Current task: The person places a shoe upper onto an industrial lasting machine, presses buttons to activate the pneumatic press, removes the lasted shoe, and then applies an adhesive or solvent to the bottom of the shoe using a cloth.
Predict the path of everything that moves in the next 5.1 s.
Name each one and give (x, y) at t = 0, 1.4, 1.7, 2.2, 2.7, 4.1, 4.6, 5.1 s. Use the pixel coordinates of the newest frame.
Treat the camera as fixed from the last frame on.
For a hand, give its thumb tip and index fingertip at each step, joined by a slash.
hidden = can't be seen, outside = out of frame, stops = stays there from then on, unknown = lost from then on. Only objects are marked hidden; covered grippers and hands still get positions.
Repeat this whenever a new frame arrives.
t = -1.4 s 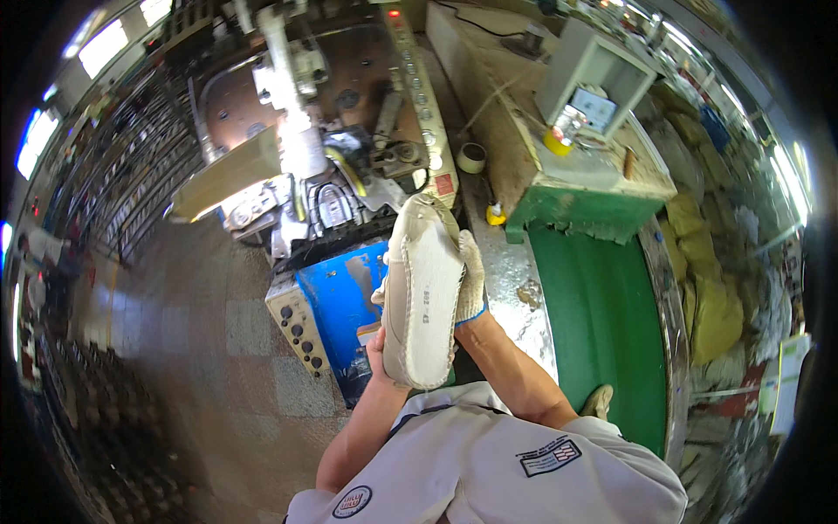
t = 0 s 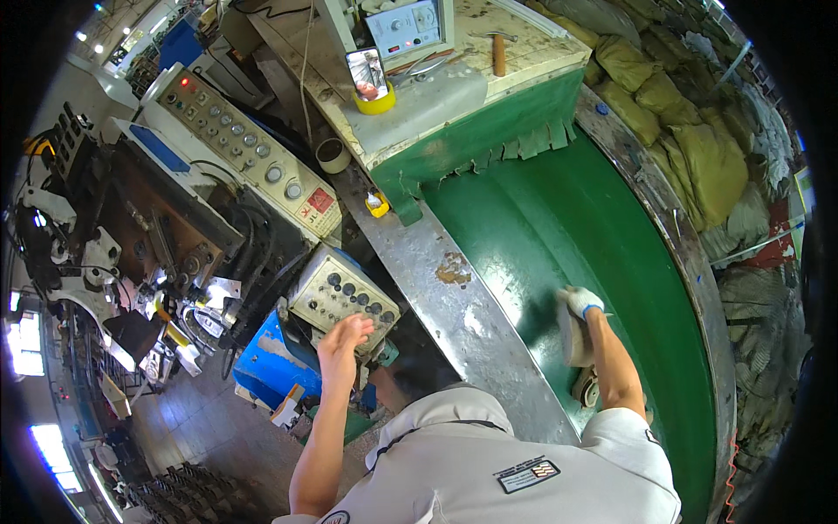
beige lace-up shoe on a last: (574, 330) hidden hidden (585, 359) stops
right hand: (557, 296)/(569, 292) (311, 393)/(298, 373) (310, 392)/(300, 369) (320, 391)/(315, 371) (319, 396)/(319, 374) (319, 398)/(319, 377) (483, 259)/(484, 260) (535, 178)/(543, 185)

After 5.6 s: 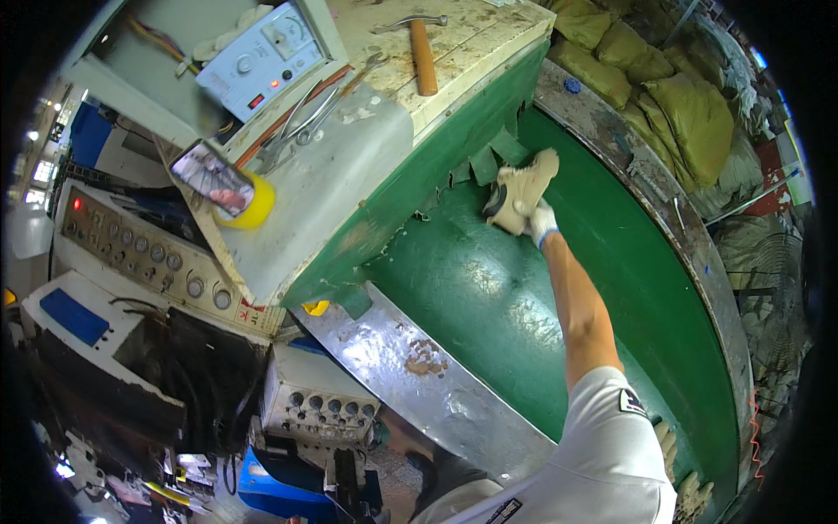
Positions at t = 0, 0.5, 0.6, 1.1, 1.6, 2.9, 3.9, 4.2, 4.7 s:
beige lace-up shoe on a last: (520, 193) (343, 483) (290, 512) outside outside outside outside outside outside
left hand: (292, 519)/(296, 521) (292, 495)/(298, 489) (280, 483)/(280, 465) (234, 497)/(234, 490) (210, 501)/(204, 491) (241, 491)/(241, 479) outside/(233, 517) (252, 520)/(234, 519) (254, 516)/(232, 515)
right hand: (515, 202)/(521, 192) (404, 424)/(383, 402) (352, 447)/(342, 423) (262, 498)/(255, 474) (220, 495)/(215, 471) (232, 479)/(231, 472) outside/(299, 503) outside/(301, 512) outside/(301, 514)

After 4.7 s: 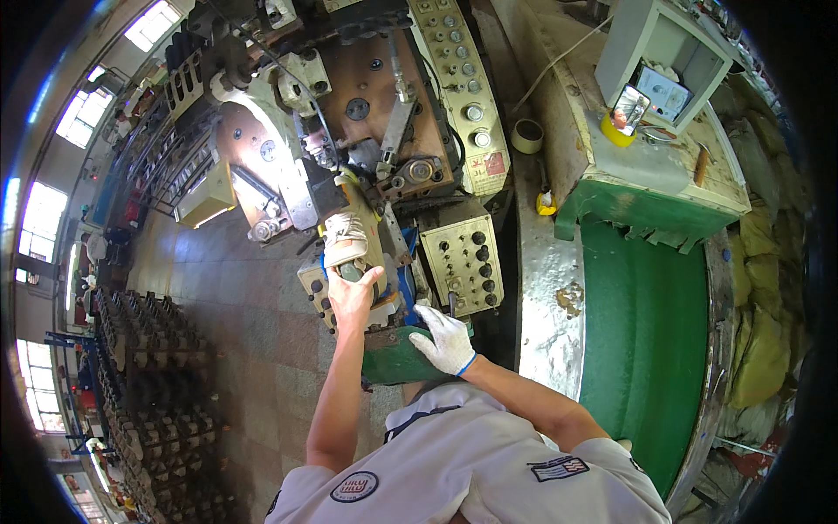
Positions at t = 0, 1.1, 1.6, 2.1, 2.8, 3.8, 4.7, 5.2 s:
beige lace-up shoe on a last: (347, 238) (479, 327) (560, 353) (595, 435) hidden (607, 435) stops
beige lace-up shoe on a last: hidden hidden hidden hidden hidden (558, 307) (374, 249) (366, 242)
left hand: (378, 269)/(338, 253) (430, 293)/(444, 283) (531, 317)/(525, 306) (411, 326)/(403, 316) (412, 328)/(406, 322) (448, 291)/(449, 288) (340, 242)/(334, 228) (339, 242)/(362, 237)
right hand: (412, 336)/(421, 307) (521, 304)/(505, 266) (590, 329)/(589, 310) (593, 411)/(597, 413) (651, 239)/(661, 256) (570, 313)/(558, 300) (381, 243)/(384, 224) (382, 223)/(381, 222)

